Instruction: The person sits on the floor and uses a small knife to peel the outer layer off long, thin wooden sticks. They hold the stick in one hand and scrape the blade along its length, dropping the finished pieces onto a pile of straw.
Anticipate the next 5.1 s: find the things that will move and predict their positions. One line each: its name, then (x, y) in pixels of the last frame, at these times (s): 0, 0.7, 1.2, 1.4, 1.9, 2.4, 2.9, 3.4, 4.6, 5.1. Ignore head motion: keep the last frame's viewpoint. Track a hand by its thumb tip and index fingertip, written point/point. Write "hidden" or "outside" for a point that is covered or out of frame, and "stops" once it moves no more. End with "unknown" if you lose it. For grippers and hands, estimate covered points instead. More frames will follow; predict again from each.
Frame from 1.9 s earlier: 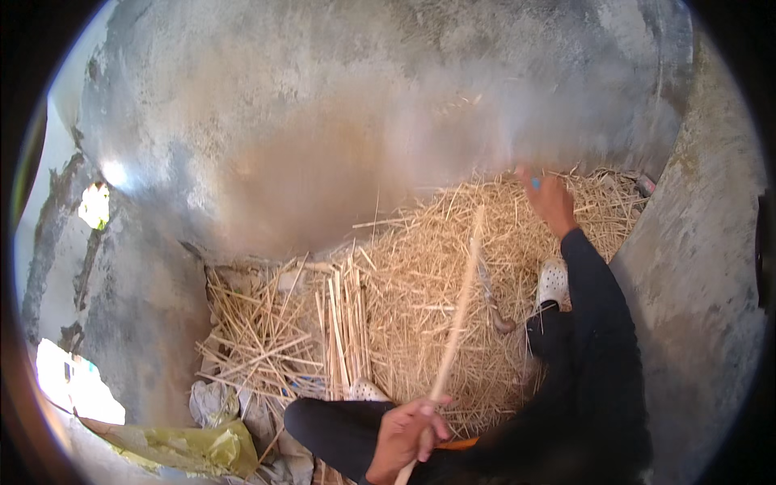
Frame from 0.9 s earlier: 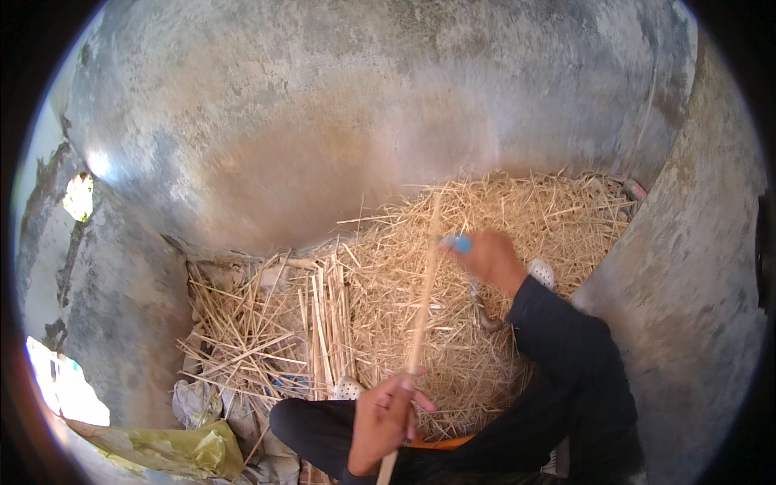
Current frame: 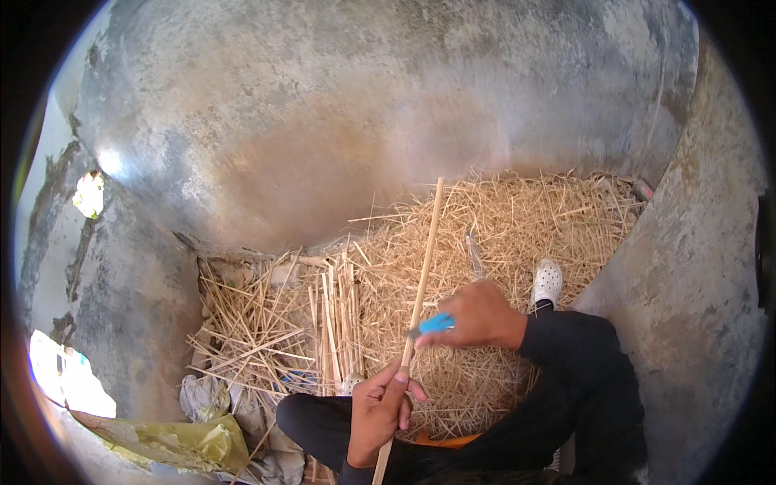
long thin wooden stick: (412, 335) (445, 347) (414, 328) (423, 324) (426, 329) (424, 332) (420, 330) (419, 328) (405, 328) (406, 335)
blue utility knife: (436, 324) (487, 217) (438, 317) (449, 301) (454, 280) (515, 214) (434, 330) (435, 336) (424, 352) (437, 307)
left hand: (403, 373)/(410, 352) (425, 395)/(434, 376) (404, 372)/(412, 351) (413, 371)/(423, 350) (410, 380)/(424, 360) (411, 393)/(419, 373) (414, 386)/(414, 359) (413, 392)/(413, 365) (405, 390)/(399, 364) (406, 399)/(414, 390)
right hand: (427, 330)/(459, 315) (470, 216)/(501, 238) (424, 333)/(458, 316) (433, 315)/(470, 303) (436, 299)/(471, 287) (495, 210)/(516, 239) (424, 339)/(459, 320) (425, 341)/(460, 321) (416, 347)/(453, 325) (418, 329)/(455, 317)

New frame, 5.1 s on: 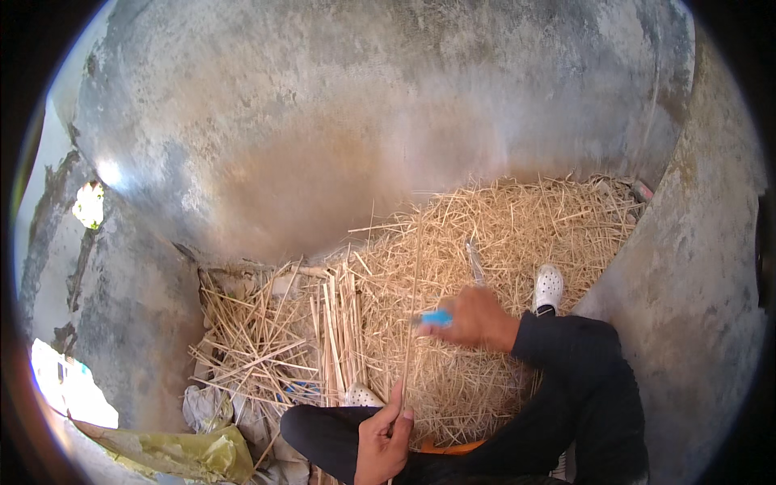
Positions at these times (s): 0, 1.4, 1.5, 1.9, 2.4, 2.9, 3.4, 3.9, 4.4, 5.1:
long thin wooden stick: (407, 347) (415, 338) (418, 337) (420, 336) (432, 343) (407, 351) (413, 354) (427, 351) stops
blue utility knife: (436, 318) (441, 311) (450, 289) (446, 300) (453, 291) (519, 195) (435, 329) (455, 276) (443, 314) (448, 289)
left hand: (409, 410)/(416, 400) (409, 390)/(411, 362) (412, 390)/(416, 362) (416, 392)/(419, 365) (428, 407)/(429, 379) (407, 390)/(416, 371) (413, 371)/(420, 346) (420, 380)/(427, 358) (415, 393)/(427, 372) (412, 398)/(424, 375)
right hand: (419, 340)/(455, 327) (426, 336)/(460, 316) (432, 318)/(465, 306) (433, 311)/(466, 302) (442, 298)/(478, 293) (503, 195)/(523, 229) (426, 340)/(457, 321) (439, 298)/(466, 293) (432, 315)/(461, 303) (435, 314)/(468, 302)

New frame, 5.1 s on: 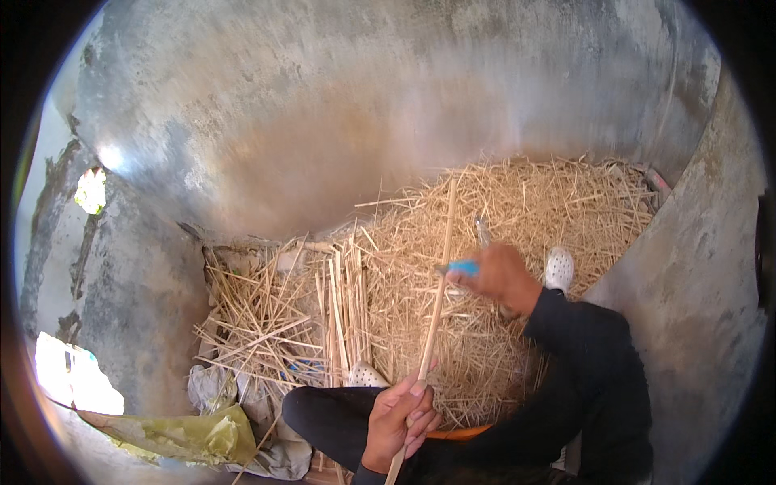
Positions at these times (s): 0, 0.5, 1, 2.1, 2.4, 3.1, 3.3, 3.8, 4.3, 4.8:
long thin wooden stick: (432, 335) (445, 346) (432, 334) (444, 327) (435, 336) (454, 349) (423, 327) (441, 333) (443, 332) (448, 341)
blue utility knife: (462, 268) (496, 208) (459, 304) (477, 262) (465, 264) (551, 176) (475, 276) (473, 253) (470, 269) (509, 199)
left hand: (419, 384)/(433, 359) (430, 399)/(445, 376) (418, 384)/(424, 354) (435, 401)/(429, 369) (432, 405)/(423, 370) (440, 409)/(440, 380) (415, 379)/(417, 350) (437, 395)/(430, 362) (436, 402)/(434, 371) (429, 399)/(438, 372)
right hand: (448, 295)/(483, 282) (482, 208)/(513, 225) (447, 305)/(481, 292) (454, 278)/(483, 279) (450, 279)/(480, 274) (528, 171)/(541, 204) (468, 272)/(489, 269) (454, 271)/(485, 274) (460, 275)/(485, 275) (494, 191)/(525, 219)

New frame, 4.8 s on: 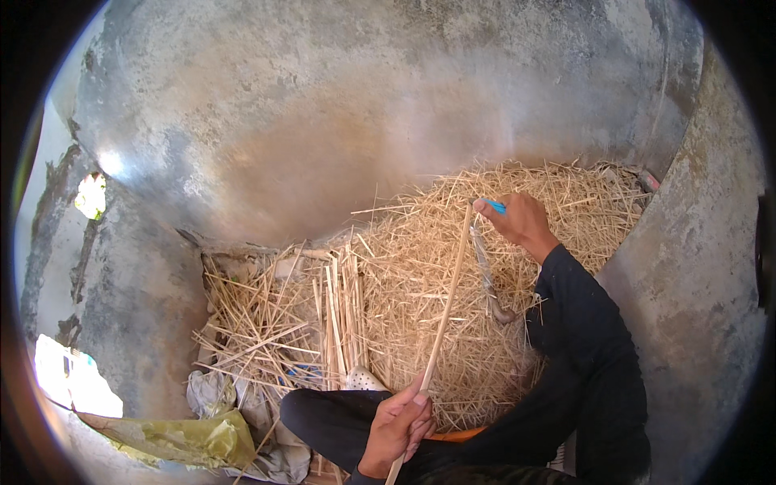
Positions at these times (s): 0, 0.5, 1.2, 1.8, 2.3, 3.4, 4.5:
long thin wooden stick: (438, 343) (413, 334) (424, 339) (416, 334) (440, 347) (424, 339) (420, 341)
blue utility knife: (495, 205) (444, 291) (458, 260) (492, 238) (480, 222) (448, 295) (558, 169)
left hand: (421, 399)/(429, 373) (398, 392)/(413, 367) (406, 395)/(424, 373) (402, 391)/(415, 365) (422, 399)/(431, 372) (418, 404)/(419, 374) (411, 399)/(416, 371)
right hand: (480, 197)/(512, 224) (431, 310)/(464, 295) (444, 276)/(478, 272) (474, 239)/(498, 252) (449, 256)/(481, 262) (440, 288)/(460, 283) (540, 158)/(543, 195)

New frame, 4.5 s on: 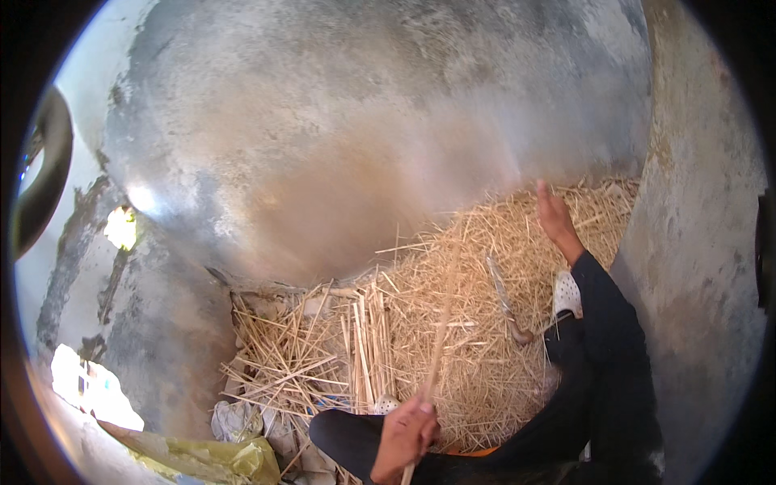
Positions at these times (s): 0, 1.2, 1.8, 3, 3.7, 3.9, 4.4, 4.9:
long thin wooden stick: (436, 353) (299, 351) (327, 349) (390, 346) (424, 347) (432, 346) (426, 322) (457, 324)
blue utility knife: (549, 194) (431, 347) (372, 262) (417, 397) (481, 212) (545, 177) (444, 361) (486, 233)
left hand: (429, 403)/(434, 381) (272, 358)/(281, 337) (340, 458)/(339, 439) (397, 445)/(389, 419) (427, 461)/(428, 442) (411, 456)/(412, 446) (420, 437)/(414, 414) (427, 479)/(433, 471)
right hand: (531, 187)/(540, 219) (403, 346)/(404, 355) (340, 255)/(343, 280) (406, 409)/(445, 378) (477, 226)/(506, 219) (523, 179)/(548, 198) (437, 372)/(465, 354) (482, 241)/(509, 223)

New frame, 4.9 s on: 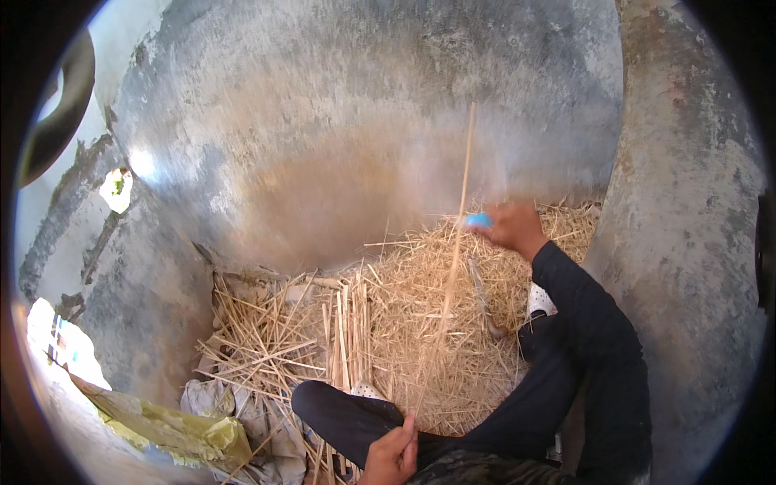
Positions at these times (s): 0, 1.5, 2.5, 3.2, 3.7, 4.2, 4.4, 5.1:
long thin wooden stick: (450, 291) (419, 304) (372, 298) (421, 300) (479, 311) (388, 305) (390, 305) (408, 329)
blue utility knife: (478, 221) (436, 311) (469, 232) (444, 249) (531, 139) (478, 321) (439, 371) (439, 312)
left hand: (416, 442)/(422, 433) (415, 396)/(411, 373) (373, 389)/(375, 368) (408, 418)/(403, 395) (404, 463)/(411, 447) (376, 408)/(387, 391) (381, 395)/(395, 377) (397, 414)/(419, 404)
right hand: (474, 225)/(497, 215) (423, 332)/(457, 306) (458, 228)/(483, 240) (429, 265)/(460, 250) (518, 137)/(542, 151) (463, 311)/(479, 320) (424, 382)/(449, 371) (427, 316)/(466, 295)

